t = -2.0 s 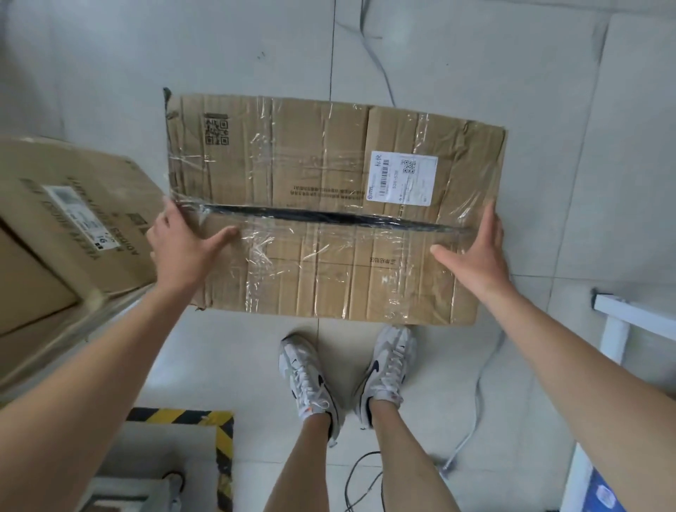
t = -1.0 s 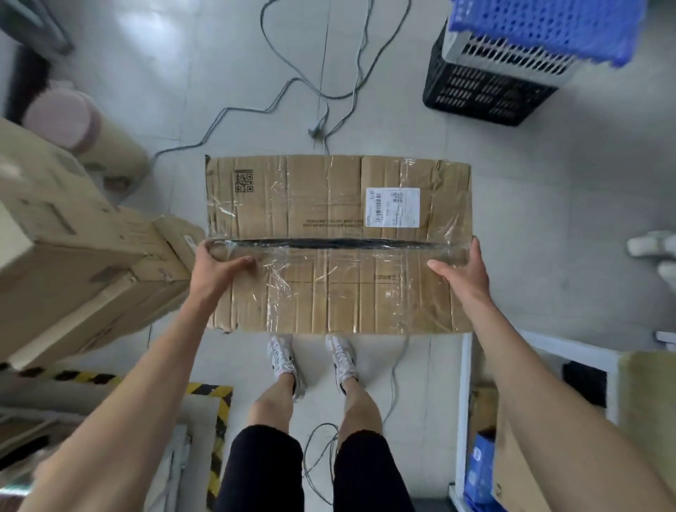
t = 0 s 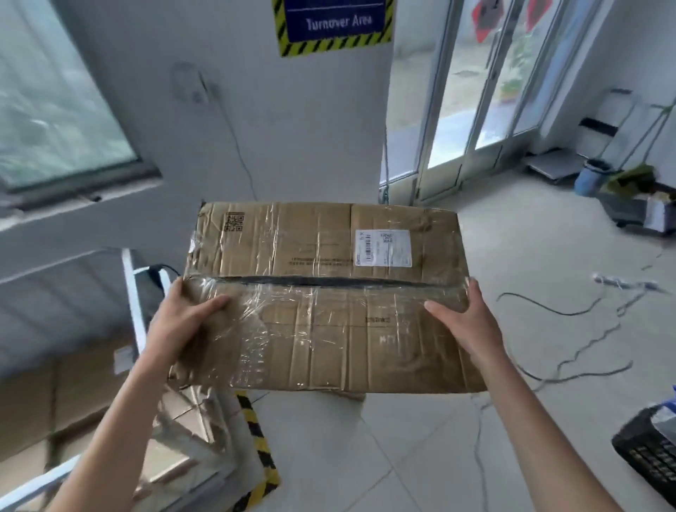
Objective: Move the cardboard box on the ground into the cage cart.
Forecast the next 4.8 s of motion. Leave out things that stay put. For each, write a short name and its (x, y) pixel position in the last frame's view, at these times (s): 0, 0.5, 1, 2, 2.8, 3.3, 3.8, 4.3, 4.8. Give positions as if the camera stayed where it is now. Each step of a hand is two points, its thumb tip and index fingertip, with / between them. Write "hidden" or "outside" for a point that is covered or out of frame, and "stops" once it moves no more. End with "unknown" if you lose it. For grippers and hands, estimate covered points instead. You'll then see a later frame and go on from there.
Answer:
large cardboard box covered in clear tape: (327, 296) (47, 443) (3, 384) (68, 363) (104, 346) (100, 353) stops
left hand: (230, 294)/(201, 286) outside outside outside (64, 365)/(45, 358) (54, 364)/(43, 349) (37, 363)/(40, 337) (153, 350)/(165, 314) (262, 323)/(263, 292)
right hand: (426, 299)/(471, 276) (112, 399)/(171, 353) (38, 329)/(96, 296) (97, 323)/(122, 307) (114, 349)/(132, 329) (100, 343)/(116, 324) (48, 353)/(81, 325) (162, 351)/(199, 329) (274, 320)/(305, 302)

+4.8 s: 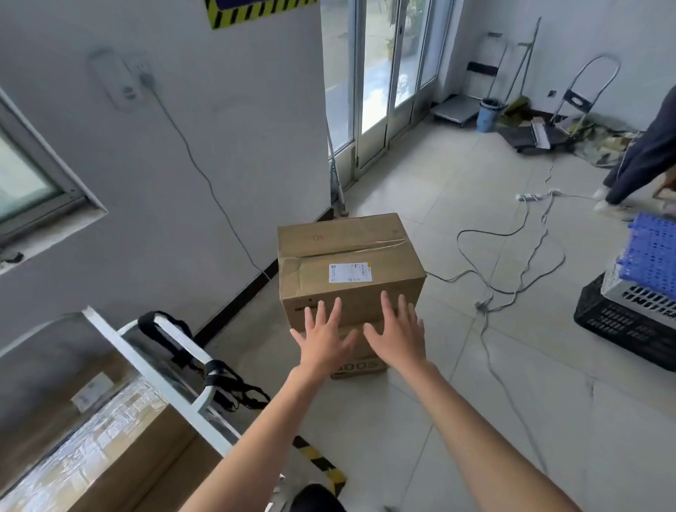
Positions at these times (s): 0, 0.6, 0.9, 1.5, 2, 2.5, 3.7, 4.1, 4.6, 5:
cardboard box with red 40 marking: (349, 266) (349, 266) (346, 261) (294, 259) (210, 399) (167, 488) outside outside outside (187, 510)
left hand: (357, 329)/(336, 297) (311, 260)/(284, 256) (307, 252)/(275, 248) (264, 263)/(239, 285) (165, 483)/outside outside outside outside outside outside
right hand: (367, 322)/(386, 292) (383, 265)/(396, 246) (391, 250)/(409, 235) (347, 223)/(346, 208) (275, 302)/(255, 278) (220, 381)/(219, 334) outside outside (182, 477)/(196, 441) (208, 460)/(218, 432)

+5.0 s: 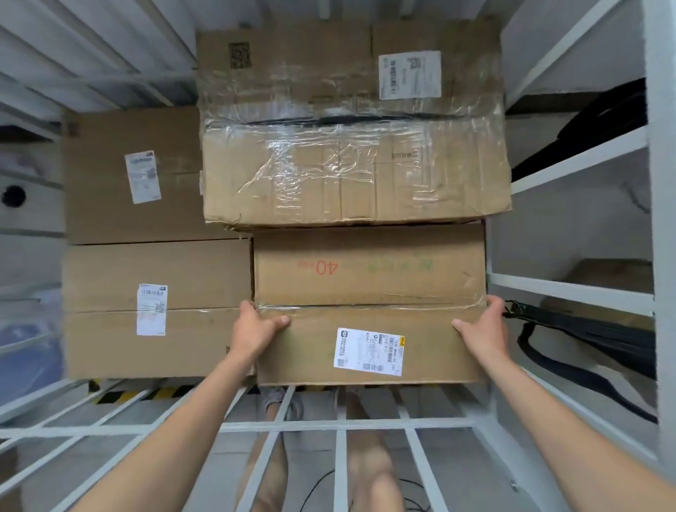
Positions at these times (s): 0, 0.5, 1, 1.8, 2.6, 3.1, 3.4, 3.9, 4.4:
cardboard box with red 40 marking: (370, 306) (366, 302) (370, 280) stops
left hand: (289, 318)/(259, 313) (305, 315)/(271, 279) outside/(440, 422) outside outside outside outside outside unknown
right hand: (455, 323)/(485, 302) (436, 336)/(470, 287) outside/(587, 483) outside outside outside outside outside unknown

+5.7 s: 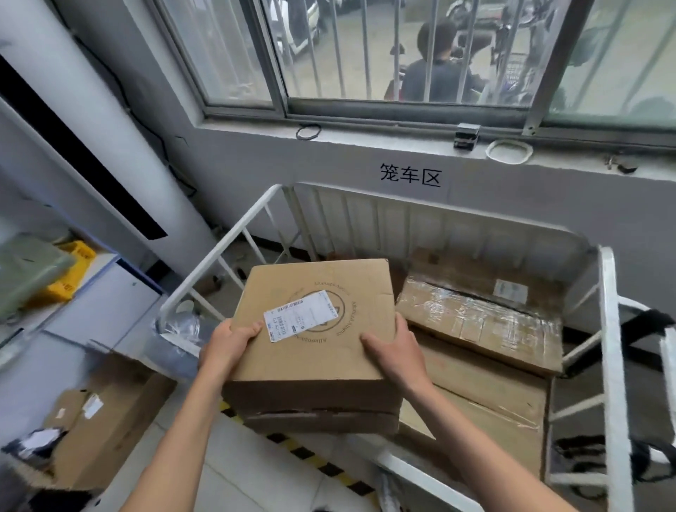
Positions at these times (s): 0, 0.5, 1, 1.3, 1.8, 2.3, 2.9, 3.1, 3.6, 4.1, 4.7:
square cardboard box with round logo: (314, 333) (316, 298) (348, 341) (351, 342) (352, 336) stops
left hand: (259, 320)/(248, 328) (287, 282)/(274, 279) (318, 328)/(313, 320) (323, 333)/(315, 323) (417, 379)/(413, 347) outside outside outside outside outside outside
right hand: (362, 334)/(382, 315) (339, 313)/(357, 307) (371, 362)/(388, 357) (380, 351)/(399, 349) (432, 402)/(463, 399) outside outside outside outside outside outside

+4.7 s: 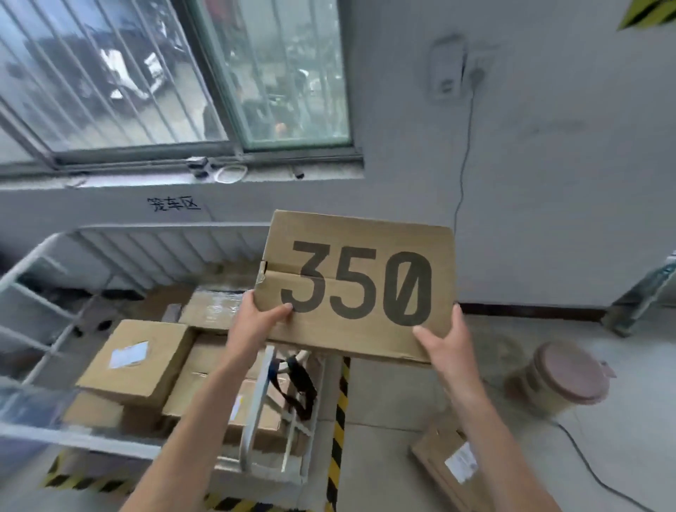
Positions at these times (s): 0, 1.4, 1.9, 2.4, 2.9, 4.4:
brown shoebox marked 350: (357, 285) (217, 358) (208, 351) (214, 350) stops
small printed cardboard box with white labels: (454, 464) (454, 464) (454, 464) (454, 464) (454, 464) (485, 400)
left hand: (292, 305)/(271, 295) (174, 365)/(168, 361) (193, 357)/(181, 344) (340, 363)/(335, 334) (448, 453)/(442, 423) (500, 388)/(473, 367)
right hand: (414, 324)/(456, 300) (228, 377)/(250, 365) (227, 358)/(254, 343) (370, 389)/(397, 376) outside (581, 435)/(604, 420)

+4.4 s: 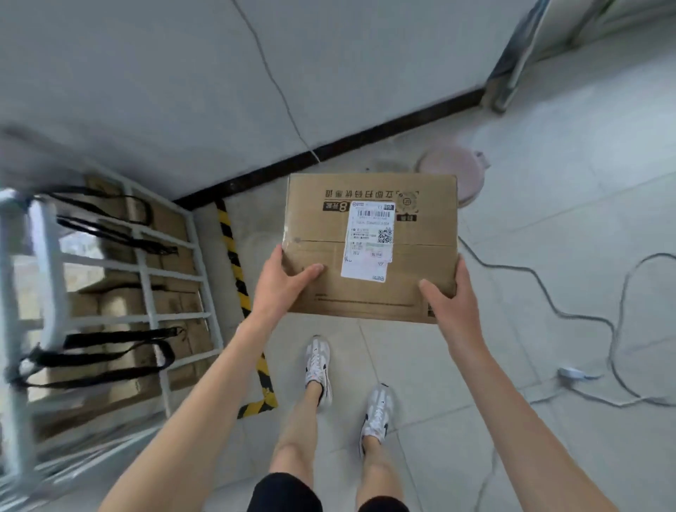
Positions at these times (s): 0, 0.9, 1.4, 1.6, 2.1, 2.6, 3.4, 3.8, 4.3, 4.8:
small printed cardboard box with white labels: (370, 246) outside outside outside outside outside outside outside outside outside
left hand: (325, 264)/(298, 245) outside outside outside outside outside outside outside outside outside
right hand: (423, 282)/(451, 248) outside outside outside outside outside outside outside outside outside

